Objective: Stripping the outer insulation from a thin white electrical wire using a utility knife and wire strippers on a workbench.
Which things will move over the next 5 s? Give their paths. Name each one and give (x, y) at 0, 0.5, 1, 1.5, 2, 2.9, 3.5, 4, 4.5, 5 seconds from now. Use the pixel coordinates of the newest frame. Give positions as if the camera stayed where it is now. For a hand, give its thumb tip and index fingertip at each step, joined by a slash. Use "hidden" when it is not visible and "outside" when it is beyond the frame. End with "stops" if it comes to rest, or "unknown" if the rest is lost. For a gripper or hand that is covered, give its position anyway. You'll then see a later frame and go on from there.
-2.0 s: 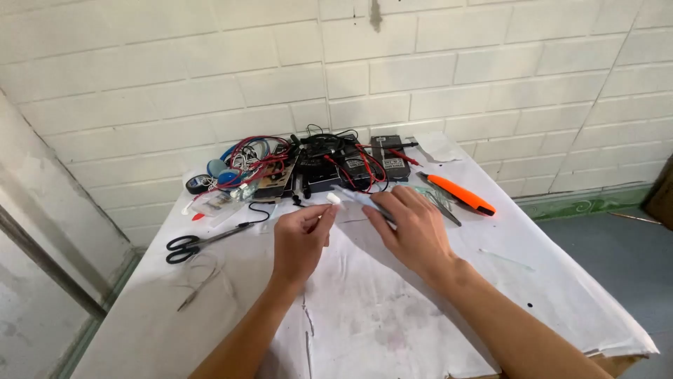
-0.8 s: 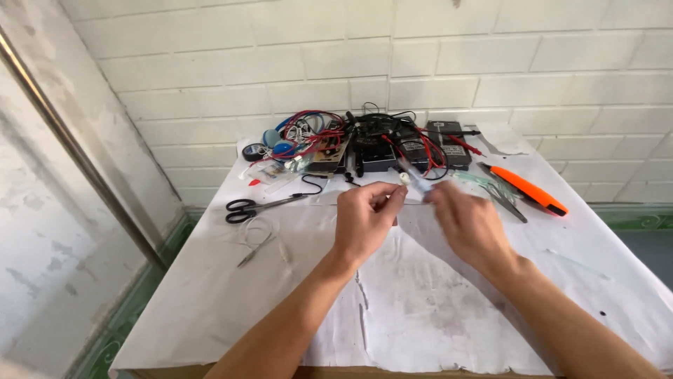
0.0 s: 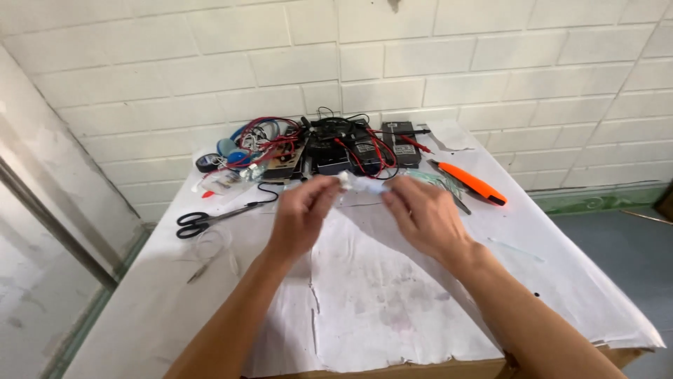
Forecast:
light blue pen-shaped tool: (371, 185) (370, 182) (371, 184) (358, 180) (363, 185) (352, 206) (369, 192) (362, 190) (380, 180) (376, 177)
white wired earphones: (329, 192) (335, 193) (309, 183) (324, 189) (324, 190) (322, 187) (330, 193) (331, 196) (326, 212) (330, 217)
left hand: (334, 187)/(343, 186) (341, 190)/(350, 188) (317, 173)/(324, 171) (332, 178)/(338, 173) (333, 179)/(335, 173) (332, 177)/(332, 169) (339, 185)/(345, 186) (336, 181)/(348, 193) (335, 184)/(343, 187) (345, 190)/(348, 189)
right hand: (386, 196)/(386, 191) (381, 190)/(383, 190) (386, 191)/(384, 189) (367, 200)/(371, 200) (373, 202)/(380, 208) (363, 219)/(372, 225) (373, 202)/(386, 209) (371, 203)/(382, 212) (398, 182)/(401, 201) (389, 184)/(391, 192)

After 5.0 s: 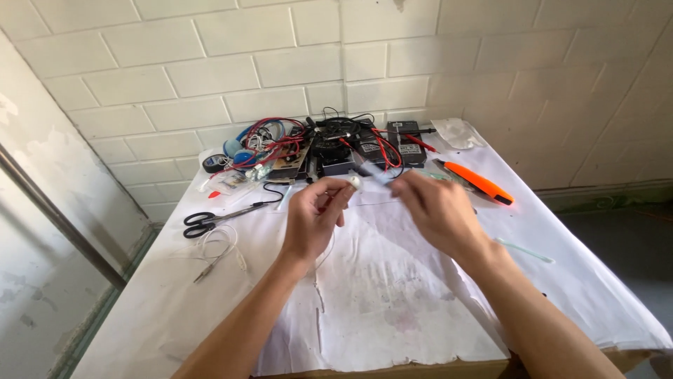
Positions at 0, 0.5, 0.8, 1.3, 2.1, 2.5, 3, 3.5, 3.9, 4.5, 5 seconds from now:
light blue pen-shaped tool: (382, 178) (379, 205) (411, 173) (399, 171) (369, 206) (375, 183) (432, 186) (415, 222) (383, 247) (384, 250) (370, 253)
white wired earphones: (335, 218) (341, 222) (339, 214) (275, 278) (333, 248) (344, 226) (349, 216) (359, 240) (348, 241) (351, 250) (357, 248)
left hand: (351, 191)/(354, 190) (355, 196)/(357, 194) (360, 198)/(370, 206) (270, 193)/(267, 200) (367, 279)/(326, 247) (343, 217)/(349, 230) (344, 219)/(352, 217) (359, 241)/(360, 236) (356, 243)/(361, 240) (351, 252)/(355, 252) (353, 245)/(351, 249)
right hand: (395, 185)/(396, 193) (382, 217)/(396, 216) (413, 192)/(428, 199) (403, 185)/(413, 186) (387, 204)/(386, 207) (339, 254)/(359, 209) (425, 225)/(436, 220) (421, 239)/(429, 236) (379, 255)/(385, 244) (393, 260)/(391, 250) (381, 271)/(382, 264)

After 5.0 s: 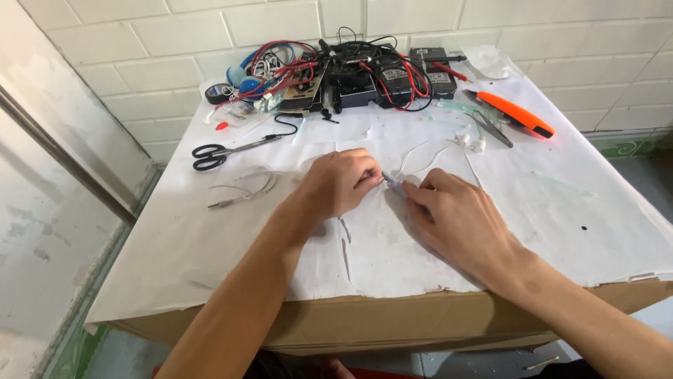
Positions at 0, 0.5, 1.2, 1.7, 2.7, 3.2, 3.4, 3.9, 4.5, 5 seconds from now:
light blue pen-shaped tool: (395, 184) (404, 177) (413, 177) (407, 176) (399, 172) (423, 166) (427, 164) (436, 164) (436, 160) (422, 158)
white wired earphones: (379, 181) (363, 176) (385, 180) (382, 175) (371, 170) (350, 164) (353, 163) (407, 150) (402, 162) (400, 161)
left hand: (374, 178)/(372, 183) (360, 165)/(354, 172) (382, 184)/(376, 186) (375, 176)/(375, 177) (356, 157)/(353, 176) (319, 151)/(332, 163) (325, 152)/(333, 168) (413, 154)/(412, 147) (401, 160)/(399, 158) (398, 157)/(392, 163)
right hand: (408, 202)/(407, 197) (416, 199)/(415, 192) (422, 192)/(417, 184) (419, 182)/(412, 176) (413, 195)/(417, 195) (436, 189)/(433, 180) (442, 185)/(441, 183) (450, 187)/(445, 184) (449, 180)/(446, 172) (432, 178)/(434, 171)

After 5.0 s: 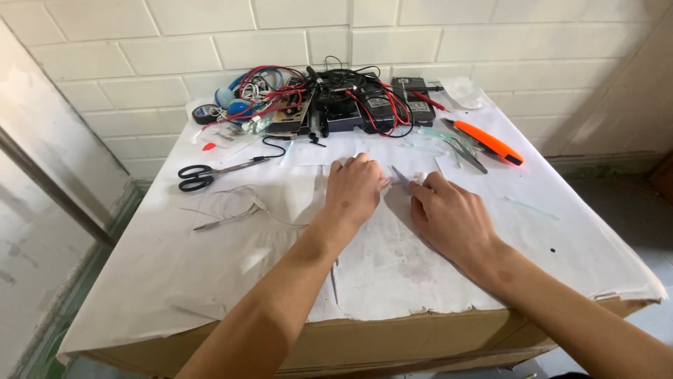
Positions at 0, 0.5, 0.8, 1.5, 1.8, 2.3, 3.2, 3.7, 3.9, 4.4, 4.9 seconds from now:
light blue pen-shaped tool: (405, 182) (407, 184) (408, 182) (347, 210) (404, 163) (407, 122) (419, 163) stops
white wired earphones: (384, 184) (388, 182) (388, 183) (311, 222) (322, 198) (363, 151) (325, 113) (343, 126) (337, 128) (345, 115) (375, 116)
orange and black utility knife: (486, 141) (486, 141) (486, 141) (486, 141) (486, 141) (486, 141) (486, 141) (477, 126) (489, 93) (428, 128) (442, 141)
left hand: (382, 180)/(377, 186) (381, 180)/(376, 188) (387, 178)/(381, 187) (289, 221)/(293, 210) (322, 196)/(311, 202) (358, 151)/(360, 158) (312, 106)/(314, 132) (337, 127)/(350, 134) (329, 125)/(343, 136) (336, 120)/(343, 118) (366, 124)/(374, 112)
right hand: (415, 201)/(416, 194) (417, 201)/(417, 198) (418, 200)/(419, 191) (372, 230)/(354, 207) (421, 178)/(416, 142) (418, 139)/(417, 124) (448, 135)/(459, 130) (480, 138)/(498, 133) (471, 121)/(504, 92) (437, 128)/(422, 109) (432, 146)/(427, 132)

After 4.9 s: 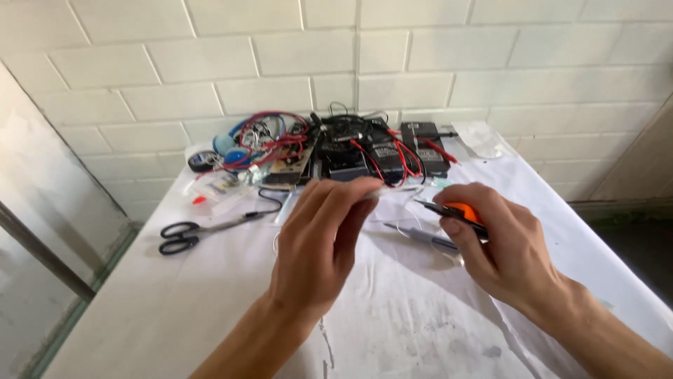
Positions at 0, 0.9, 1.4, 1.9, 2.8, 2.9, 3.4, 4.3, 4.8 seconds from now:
white wired earphones: (379, 193) (359, 214) (367, 211) (374, 215) (374, 219) (377, 221) (381, 225) (387, 235) (390, 244)
orange and black utility knife: (463, 216) (435, 220) (451, 218) (445, 223) (444, 224) (447, 225) (449, 224) (453, 233) (456, 242)
left hand: (367, 203)/(377, 187) (371, 212)/(376, 207) (367, 217)/(376, 210) (371, 218)/(382, 210) (373, 223)/(381, 216) (374, 226)/(383, 219) (381, 233)/(389, 220) (379, 241)/(388, 229) (385, 246)/(395, 235)
right hand: (450, 218)/(443, 200) (417, 222)/(425, 213) (427, 222)/(432, 196) (419, 225)/(443, 229) (420, 226)/(443, 231) (423, 229)/(444, 232) (426, 227)/(448, 237) (430, 237)/(451, 245) (431, 249)/(452, 256)

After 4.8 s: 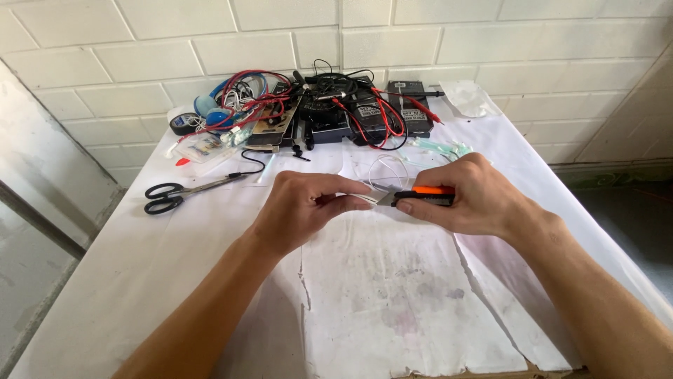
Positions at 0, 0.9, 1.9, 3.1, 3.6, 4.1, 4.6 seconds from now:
white wired earphones: (365, 198) (361, 187) (366, 203) (319, 142) stops
orange and black utility knife: (427, 195) (435, 167) (416, 231) (391, 146) (383, 150) (374, 160) (377, 158)
left hand: (360, 201)/(369, 190) (362, 190)/(367, 179) (369, 213)/(373, 203) (333, 126)/(341, 122) (342, 133)/(346, 150) (337, 132)/(341, 148) (335, 132)/(346, 135)
right hand: (405, 203)/(425, 210) (396, 193)/(403, 148) (380, 221)/(384, 211) (381, 155)/(398, 101) (385, 165)/(381, 114) (382, 175)/(366, 129) (382, 171)/(368, 125)

